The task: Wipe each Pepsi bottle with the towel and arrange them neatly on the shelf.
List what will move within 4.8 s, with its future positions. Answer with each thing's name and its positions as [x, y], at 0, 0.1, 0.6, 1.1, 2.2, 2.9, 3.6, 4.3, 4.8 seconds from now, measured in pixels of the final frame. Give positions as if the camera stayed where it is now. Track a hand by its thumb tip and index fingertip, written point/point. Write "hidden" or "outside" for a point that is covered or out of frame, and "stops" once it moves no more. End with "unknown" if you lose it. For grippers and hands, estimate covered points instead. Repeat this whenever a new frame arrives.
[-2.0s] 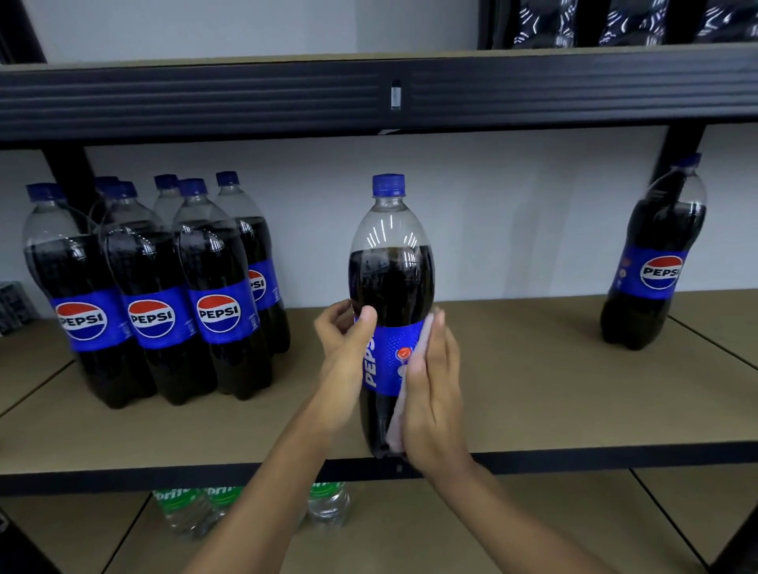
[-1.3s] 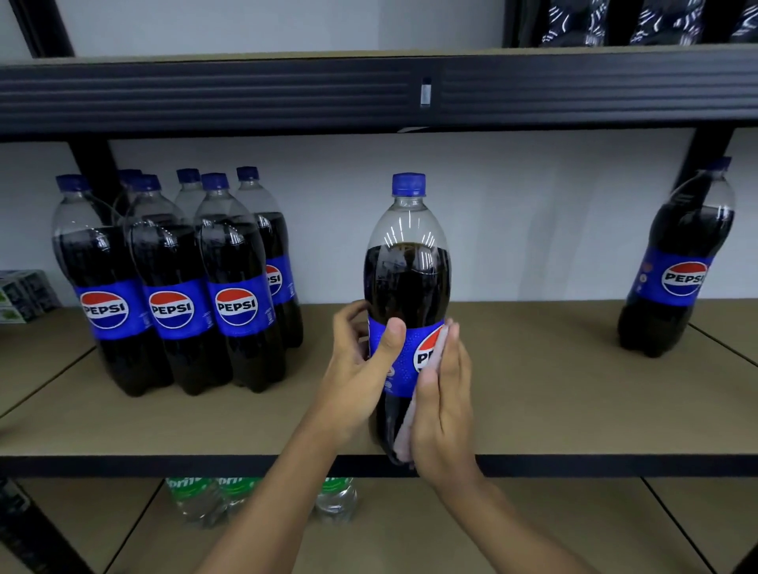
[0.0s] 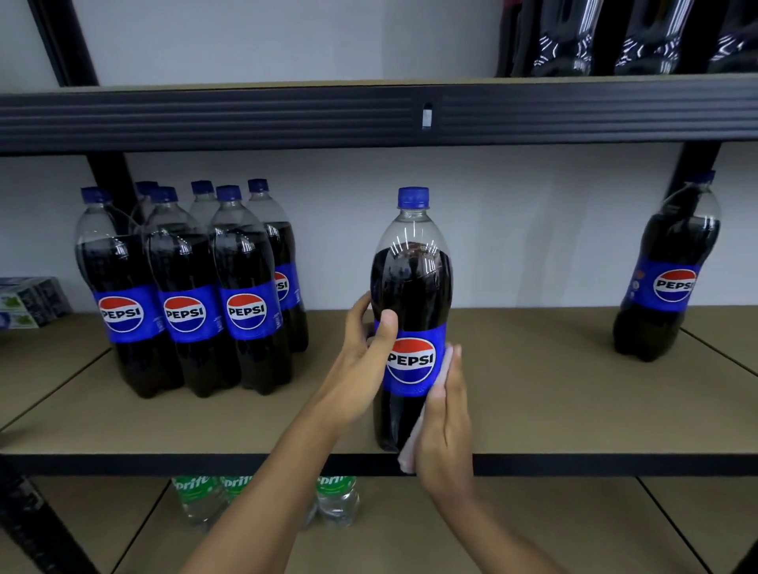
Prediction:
Pepsi bottle: [411, 322] [410, 321] [406, 328] [407, 327] [410, 323] [398, 306] [540, 279] [708, 289] [711, 287]
pink towel: [426, 408] [426, 412] [415, 231] [417, 246] [512, 447] [513, 436] stops
left hand: [392, 311]/[383, 286] [393, 310]/[383, 277] [390, 333]/[381, 293] [392, 328]/[380, 290] [392, 332]/[387, 299] [399, 392]/[373, 338] [536, 347]/[511, 306] [712, 363]/[665, 320] [716, 360]/[669, 318]
right hand: [439, 380]/[451, 343] [439, 385]/[450, 347] [419, 202]/[408, 154] [427, 189]/[399, 175] [473, 418]/[463, 398] [413, 390]/[432, 337] [549, 348]/[562, 314] [722, 369]/[736, 337] [730, 363]/[741, 336]

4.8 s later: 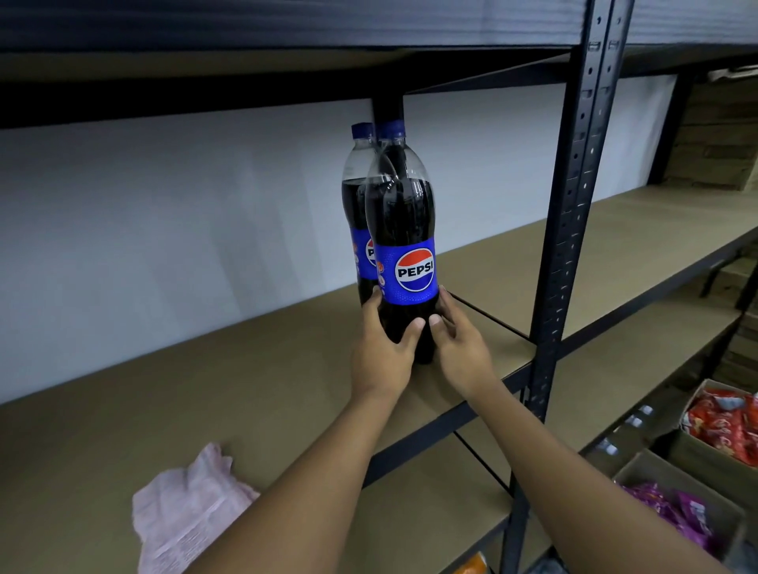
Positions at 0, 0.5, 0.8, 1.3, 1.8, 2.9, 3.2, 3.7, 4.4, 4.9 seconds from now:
pink towel: [189, 514] [189, 514] [189, 514] [189, 514] [189, 514] [189, 514] [189, 514] [195, 564] outside outside
left hand: [421, 320]/[381, 287] [407, 322]/[369, 288] [204, 361]/[193, 339] outside outside outside outside outside outside outside
right hand: [435, 317]/[440, 285] [439, 314]/[443, 287] [265, 337]/[262, 307] outside outside outside [63, 520]/[66, 478] [135, 497]/[141, 475] outside outside

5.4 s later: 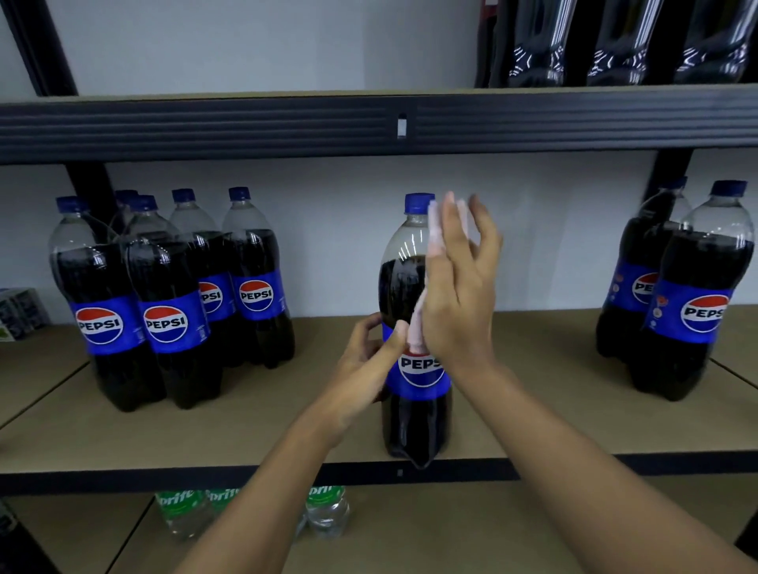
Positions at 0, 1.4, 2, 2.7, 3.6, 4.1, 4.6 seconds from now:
Pepsi bottle: [415, 331] [411, 333] [413, 332] [412, 330] [403, 331] [400, 329] [396, 328]
pink towel: [426, 278] [429, 304] [432, 360] [426, 396] [422, 281] [413, 397] [412, 393]
left hand: [403, 324]/[393, 310] [392, 315]/[394, 304] [411, 330]/[385, 316] [412, 338]/[386, 324] [403, 321]/[372, 304] [388, 326]/[378, 314] [385, 325]/[366, 318]
right hand: [442, 244]/[450, 197] [447, 272]/[454, 231] [447, 326]/[460, 287] [441, 363]/[453, 325] [443, 251]/[439, 208] [424, 372]/[443, 328] [419, 369]/[439, 323]

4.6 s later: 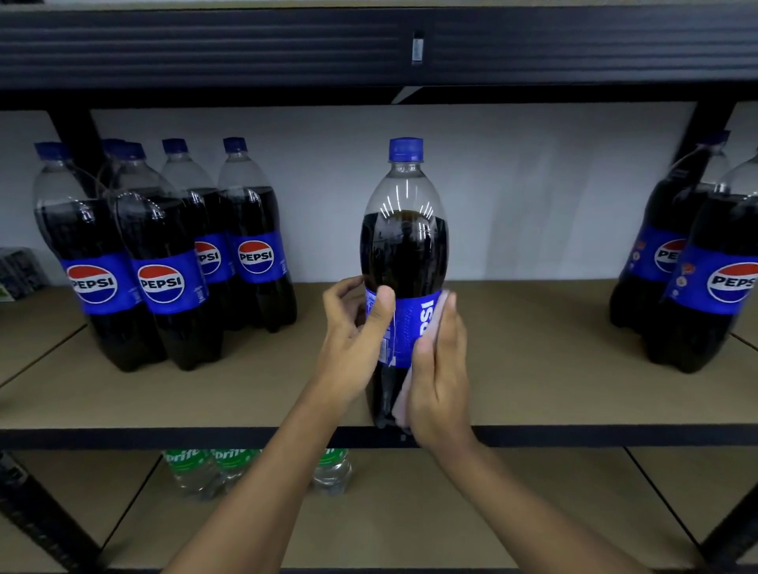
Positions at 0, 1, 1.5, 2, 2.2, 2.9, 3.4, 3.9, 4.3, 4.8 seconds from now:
pink towel: [419, 359] [420, 301] [416, 371] [415, 280] [413, 380] [416, 376] [424, 284] [431, 280] [430, 376] [408, 193]
left hand: [392, 287]/[371, 279] [392, 306]/[373, 278] [410, 305]/[378, 280] [402, 294]/[374, 267] [399, 300]/[372, 277] [404, 295]/[374, 272] [385, 287]/[379, 261] [395, 269]/[374, 237] [402, 260]/[376, 224] [399, 293]/[385, 241]
right hand: [428, 334]/[451, 286] [438, 267]/[453, 222] [423, 351]/[442, 305] [429, 264]/[444, 209] [426, 357]/[439, 313] [426, 358]/[449, 311] [439, 263]/[454, 209] [453, 244]/[466, 201] [441, 340]/[455, 301] [416, 149]/[386, 113]

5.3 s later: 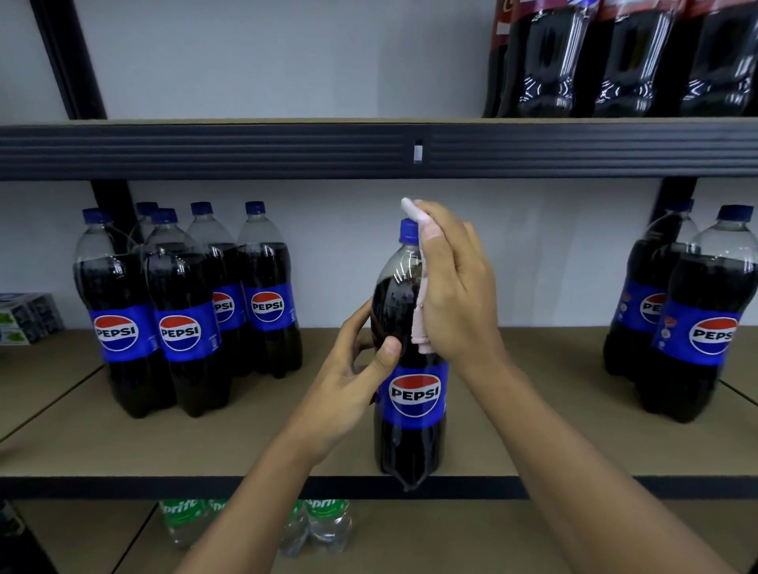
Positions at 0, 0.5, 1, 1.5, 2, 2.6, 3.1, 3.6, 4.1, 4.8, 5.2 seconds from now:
Pepsi bottle: [410, 355] [412, 344] [413, 344] [413, 344] [412, 314] [535, 296] [591, 289] [601, 286] stops
pink towel: [420, 278] [428, 421] [513, 451] stops
left hand: [405, 340]/[384, 294] [400, 324]/[382, 287] [408, 396]/[380, 344] [397, 429]/[362, 372] [407, 389]/[387, 341] [520, 359]/[504, 321] [580, 347]/[562, 314] [588, 342]/[566, 310] [561, 342]/[542, 319] [266, 367]/[255, 354] [267, 354]/[246, 332]
right hand: [435, 227]/[409, 202] [443, 393]/[453, 352] [473, 422]/[471, 390] [433, 430]/[452, 370] [418, 391]/[443, 341] [535, 363]/[552, 335] [589, 352]/[604, 333] [602, 350]/[618, 338] [589, 357]/[595, 349] [299, 362]/[302, 353] [277, 350]/[290, 320]

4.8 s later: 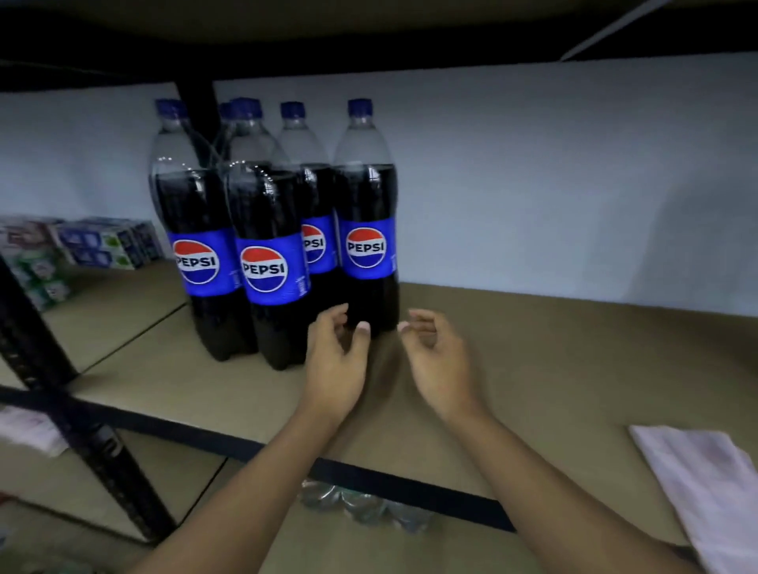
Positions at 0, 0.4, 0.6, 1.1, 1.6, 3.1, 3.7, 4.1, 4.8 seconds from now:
Pepsi bottle: [366, 220] [366, 223] [374, 226] [493, 260] [659, 323] [703, 334] [695, 332] [719, 328] [733, 325]
pink towel: [705, 497] [705, 497] [705, 497] [705, 497] [705, 497] [733, 233] [731, 207] [661, 426] [659, 459]
left hand: [360, 324]/[348, 306] [361, 307]/[337, 278] [367, 309]/[342, 278] [466, 360]/[447, 320] [593, 454]/[558, 403] [657, 281]/[619, 246] [637, 286]/[611, 261] [658, 291]/[610, 268] [682, 326]/[597, 310]
right hand: [403, 324]/[406, 313] [373, 304]/[390, 269] [385, 309]/[394, 274] [487, 365]/[514, 332] [625, 458]/[652, 403] [732, 214]/outside [711, 191]/[712, 120] [699, 399]/[757, 316] [724, 425]/outside

